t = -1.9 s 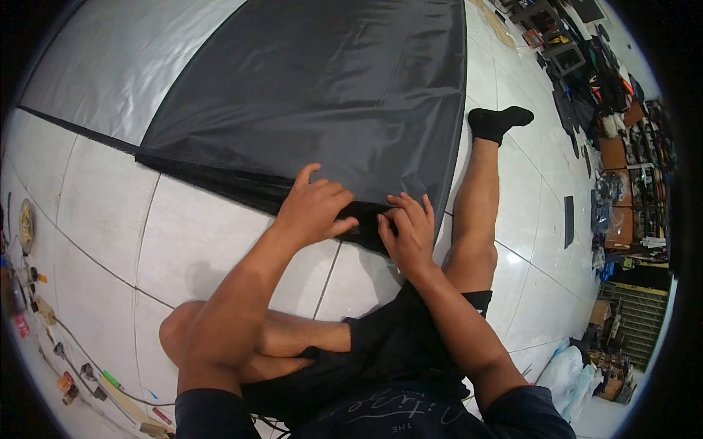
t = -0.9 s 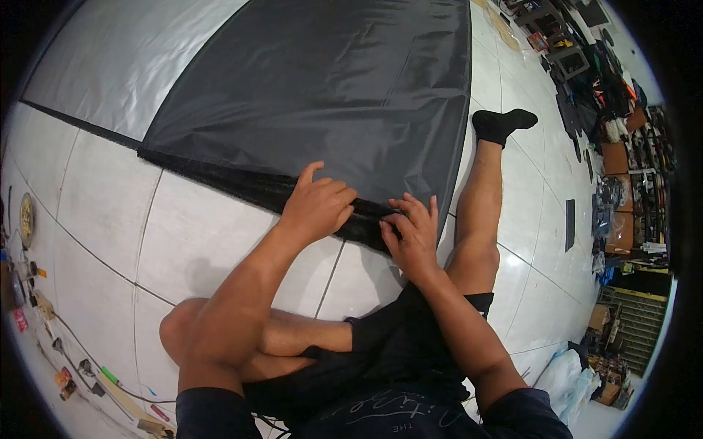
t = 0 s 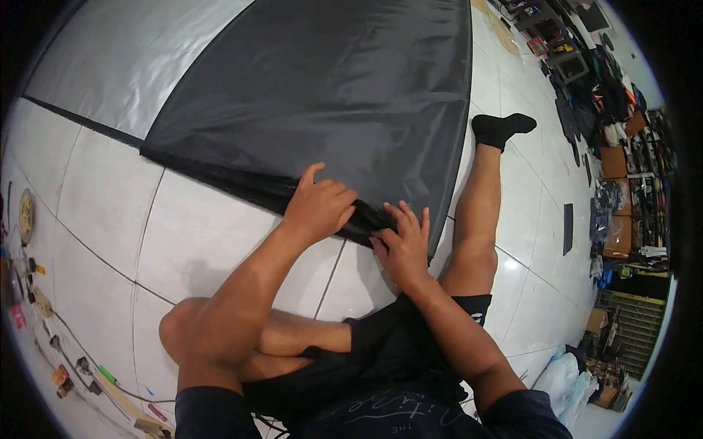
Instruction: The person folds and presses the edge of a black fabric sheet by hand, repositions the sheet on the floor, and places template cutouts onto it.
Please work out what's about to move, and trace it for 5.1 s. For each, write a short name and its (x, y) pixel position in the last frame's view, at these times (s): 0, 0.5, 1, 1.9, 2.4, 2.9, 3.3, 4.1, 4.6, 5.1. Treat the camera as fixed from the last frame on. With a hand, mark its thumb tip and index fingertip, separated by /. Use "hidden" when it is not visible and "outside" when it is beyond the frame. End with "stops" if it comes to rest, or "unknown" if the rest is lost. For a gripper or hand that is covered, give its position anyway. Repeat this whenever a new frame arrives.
right hand: (376, 240)/(381, 237) (385, 223)/(391, 216) (375, 241)/(377, 235) (372, 243)/(376, 237) (380, 231)/(386, 226) (372, 240)/(378, 231) (375, 237)/(379, 231) (380, 228)/(383, 221) (380, 232)/(382, 224) (376, 236)/(380, 230)

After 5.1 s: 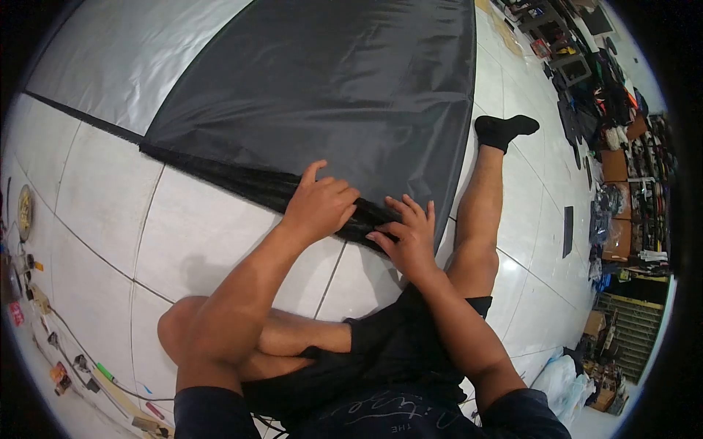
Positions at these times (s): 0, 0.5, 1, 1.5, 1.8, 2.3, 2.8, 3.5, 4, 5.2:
black fabric sheet (layered stack): (342, 99) (340, 98) (339, 97) (338, 99) (337, 99) (343, 98) (354, 100) (357, 100) (345, 100) (341, 98)
left hand: (350, 207)/(353, 198) (349, 207)/(352, 198) (353, 207)/(352, 197) (349, 207)/(353, 196) (352, 199)/(359, 188) (352, 192)/(350, 191) (349, 197)/(349, 193) (345, 212)/(345, 201) (344, 191)/(345, 191) (345, 214)/(343, 201)
right hand: (378, 236)/(382, 230) (383, 229)/(385, 224) (383, 226)/(388, 222) (386, 218)/(392, 214) (377, 240)/(380, 233) (384, 228)/(388, 222) (375, 239)/(383, 231) (376, 228)/(383, 224) (369, 244)/(373, 235) (375, 232)/(382, 227)

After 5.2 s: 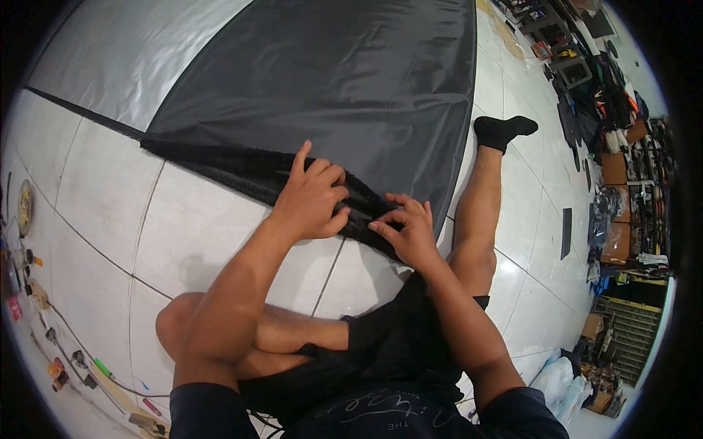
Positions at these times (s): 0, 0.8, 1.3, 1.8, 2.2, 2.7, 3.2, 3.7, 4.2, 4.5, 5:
left hand: (344, 211)/(341, 198) (342, 207)/(341, 200) (343, 205)/(343, 197) (344, 205)/(341, 199) (344, 202)/(343, 195) (339, 195)/(351, 189) (344, 215)/(343, 208) (344, 199)/(351, 191) (343, 209)/(346, 210) stops
right hand: (373, 230)/(380, 225) (380, 210)/(389, 209) (382, 209)/(389, 205) (374, 223)/(374, 214) (380, 217)/(386, 212) (365, 236)/(366, 227) (370, 225)/(374, 218) (363, 240)/(365, 233) (372, 228)/(377, 222) (368, 233)/(373, 225) (369, 234)/(374, 230)

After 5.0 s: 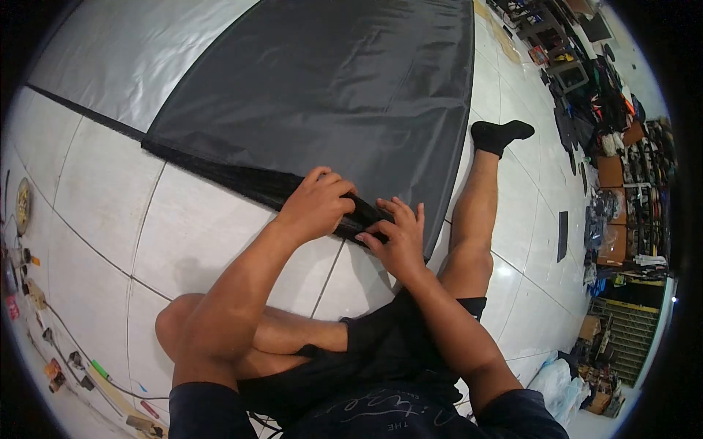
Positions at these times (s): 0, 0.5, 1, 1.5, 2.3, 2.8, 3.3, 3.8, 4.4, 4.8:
left hand: (339, 210)/(346, 212) (346, 208)/(350, 204) (345, 202)/(356, 193) (346, 201)/(352, 195) stops
right hand: (368, 236)/(373, 233) (371, 231)/(378, 224) (367, 238)/(371, 230) (373, 227)/(377, 222) (364, 237)/(371, 232) (373, 221)/(380, 217) (365, 241)/(370, 235) (375, 226)/(380, 222) (365, 238)/(369, 234) (374, 224)/(379, 219)

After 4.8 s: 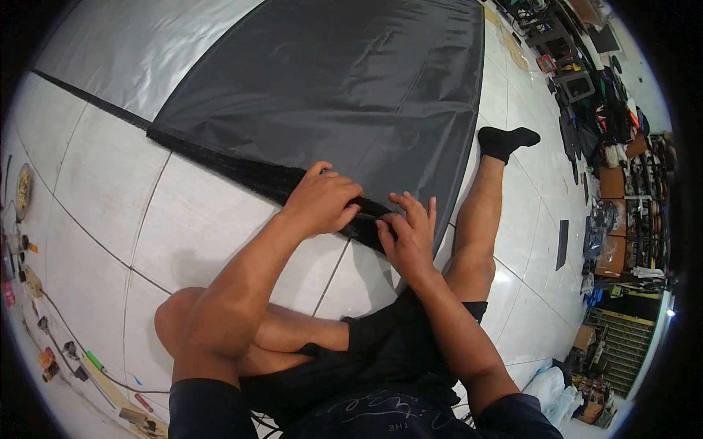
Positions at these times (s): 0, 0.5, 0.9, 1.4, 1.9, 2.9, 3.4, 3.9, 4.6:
black fabric sheet (layered stack): (348, 97) (349, 97) (349, 96) (346, 97) (348, 96) (348, 95) (348, 96) (348, 96) (355, 74)
right hand: (380, 225)/(385, 219) (370, 242)/(374, 236) (378, 231)/(385, 227) (373, 240)/(380, 231) (377, 236)/(382, 228) (373, 241)/(376, 235) (384, 226)/(388, 219) (377, 238)/(382, 234) (386, 224)/(391, 220)

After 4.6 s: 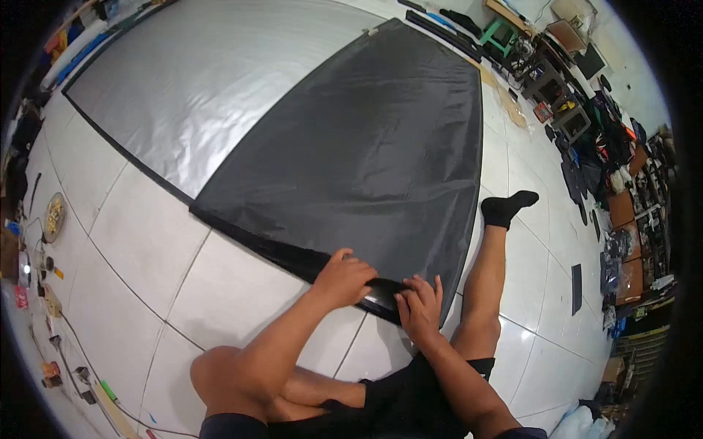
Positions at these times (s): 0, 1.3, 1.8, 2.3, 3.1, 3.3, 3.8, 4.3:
black fabric sheet (layered stack): (368, 170) (363, 169) (372, 187) (373, 187) (375, 178) (378, 173) (381, 171) (380, 180)
right hand: (397, 298)/(402, 295) (396, 307)/(401, 303) (398, 295)/(404, 291) (390, 311)/(395, 304) (392, 308)/(398, 302) (388, 318)/(392, 311) (392, 311)/(397, 306) (399, 298)/(404, 295)

